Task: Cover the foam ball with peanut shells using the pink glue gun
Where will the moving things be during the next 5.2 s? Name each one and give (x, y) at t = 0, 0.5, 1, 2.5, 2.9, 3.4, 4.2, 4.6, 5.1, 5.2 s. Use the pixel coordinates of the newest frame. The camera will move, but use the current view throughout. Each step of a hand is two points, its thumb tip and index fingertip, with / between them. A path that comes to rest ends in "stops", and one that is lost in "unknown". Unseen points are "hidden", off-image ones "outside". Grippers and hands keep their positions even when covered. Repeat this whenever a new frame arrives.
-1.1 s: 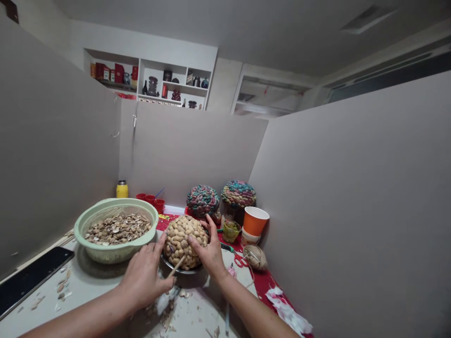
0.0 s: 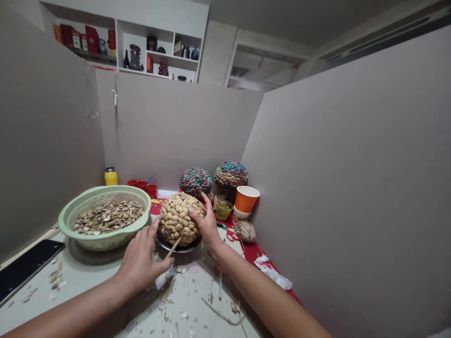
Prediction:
peanut-shell-covered foam ball with stick: (181, 219) (186, 210) (184, 213) (181, 220) stops
left hand: (166, 255)/(159, 218) (173, 246)/(165, 211) (171, 248)/(161, 216) (174, 263)/(167, 252) (178, 259)/(173, 264) (178, 257)/(174, 260) (185, 254)/(177, 255) (186, 256)/(176, 256) (170, 259)/(166, 259) (158, 250)/(155, 248)
right hand: (190, 209)/(201, 193) (192, 202)/(204, 186) (189, 206)/(201, 188) (186, 207)/(196, 193) (187, 208)/(197, 194) (188, 208)/(197, 195) (187, 207)/(197, 195) (189, 209)/(197, 197) (200, 209)/(205, 198) (205, 211)/(209, 201)

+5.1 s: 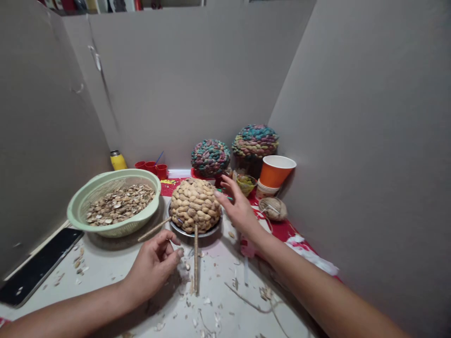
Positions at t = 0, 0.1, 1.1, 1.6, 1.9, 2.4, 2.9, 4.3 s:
pink glue gun: (247, 249) (247, 249) (247, 249) (247, 249) (247, 249) (247, 249) (249, 240) (254, 258)
peanut shell piece: hidden hidden hidden hidden hidden (125, 181) (151, 200) (197, 225)
left hand: (184, 250)/(179, 249) (169, 244)/(166, 241) (124, 207)/(118, 206) (113, 202)/(115, 197) (116, 199)/(114, 195) (120, 184)/(122, 178) (150, 201)/(149, 194) (196, 225)/(192, 219)

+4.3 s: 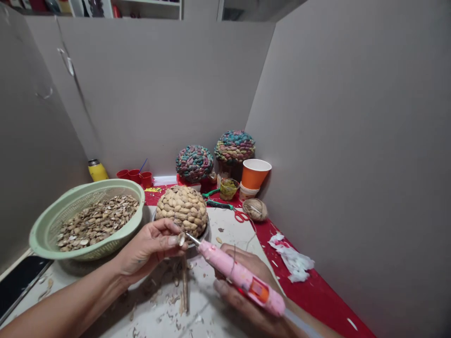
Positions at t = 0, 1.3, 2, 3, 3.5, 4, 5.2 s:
pink glue gun: (238, 276) (251, 262) (231, 276) (230, 271) (230, 272) (230, 273) (229, 279)
left hand: (180, 240)/(177, 232) (179, 242)/(175, 229) (177, 239)/(172, 224) (177, 239)/(170, 222) (176, 237)/(169, 221) (175, 235)/(167, 219) (175, 234)/(166, 219)
right hand: (213, 281)/(221, 287) (233, 276)/(240, 284) (210, 284)/(221, 282) (208, 273)/(223, 277) (208, 271)/(224, 276) (208, 272)/(224, 276) (206, 275)/(230, 283)

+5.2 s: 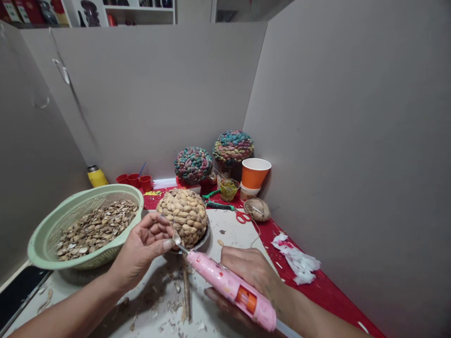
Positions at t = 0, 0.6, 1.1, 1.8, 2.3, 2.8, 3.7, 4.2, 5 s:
pink glue gun: (230, 287) (230, 286) (230, 286) (245, 258) (237, 246) (235, 253) stops
peanut shell piece: (176, 240) (178, 247) (178, 247) (157, 225) (153, 228) (152, 229) hidden hidden hidden
left hand: (173, 242)/(164, 226) (178, 247)/(170, 228) (176, 246)/(168, 229) (154, 226)/(146, 210) (147, 228)/(140, 211) (150, 231)/(140, 218) (176, 244)/(181, 241) stops
right hand: (206, 284)/(232, 292) (207, 280)/(232, 290) (205, 283)/(232, 290) (227, 257)/(246, 265) (243, 259)/(246, 247) (182, 229)/(181, 188) (177, 218)/(180, 189) stops

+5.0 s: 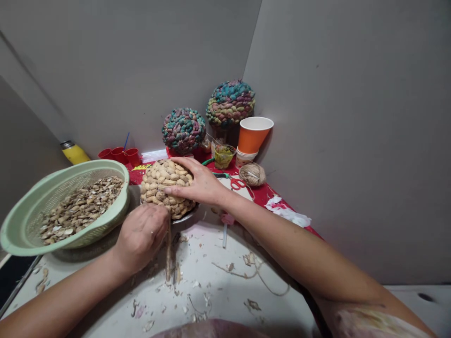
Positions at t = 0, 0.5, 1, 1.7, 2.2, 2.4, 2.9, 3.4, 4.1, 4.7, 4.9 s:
peanut-shell-covered foam ball with stick: (168, 188) (168, 190) (168, 190) (168, 191) (168, 191) (167, 191) (166, 186) (166, 165) (170, 175) (166, 185) (167, 188)
left hand: (164, 218)/(171, 214) (153, 218)/(149, 202) (162, 215)/(145, 180) (161, 213)/(144, 180) (161, 215)/(147, 181) (161, 214)/(147, 180) (170, 235)/(133, 184) (180, 223)/(139, 177) (150, 210)/(145, 203) (156, 209)/(160, 208) (157, 212)/(163, 210)
right hand: (165, 192)/(169, 160) (165, 193)/(167, 162) (165, 194)/(167, 163) (166, 193)/(168, 164) (165, 194)/(167, 164) (165, 194)/(167, 164) (159, 187)/(165, 156) (154, 170)/(159, 130) (158, 176)/(163, 141) (156, 184)/(163, 154) (157, 186)/(163, 159)

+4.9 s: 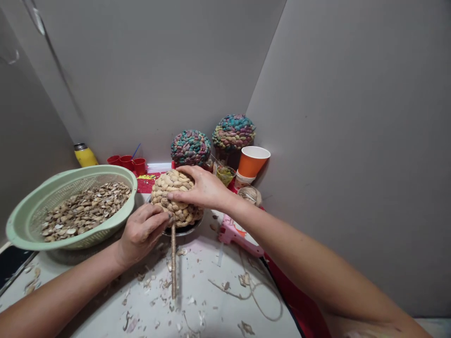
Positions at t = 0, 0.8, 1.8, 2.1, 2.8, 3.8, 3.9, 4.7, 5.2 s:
peanut-shell-covered foam ball with stick: (176, 198) (173, 202) (167, 204) (169, 205) (169, 203) (170, 205) (169, 205) (171, 205) (175, 204)
left hand: (165, 219)/(172, 218) (162, 218)/(165, 218) (157, 214)/(158, 197) (159, 213)/(166, 195) (162, 217)/(165, 197) (159, 215)/(161, 194) (161, 216)/(161, 194) stops
right hand: (168, 196)/(174, 171) (166, 195)/(166, 173) (170, 221)/(168, 222) (170, 227)/(172, 227) (171, 225)/(170, 223) (173, 217)/(175, 182) (174, 217)/(175, 182) (176, 216)/(178, 186) (177, 216)/(180, 185)

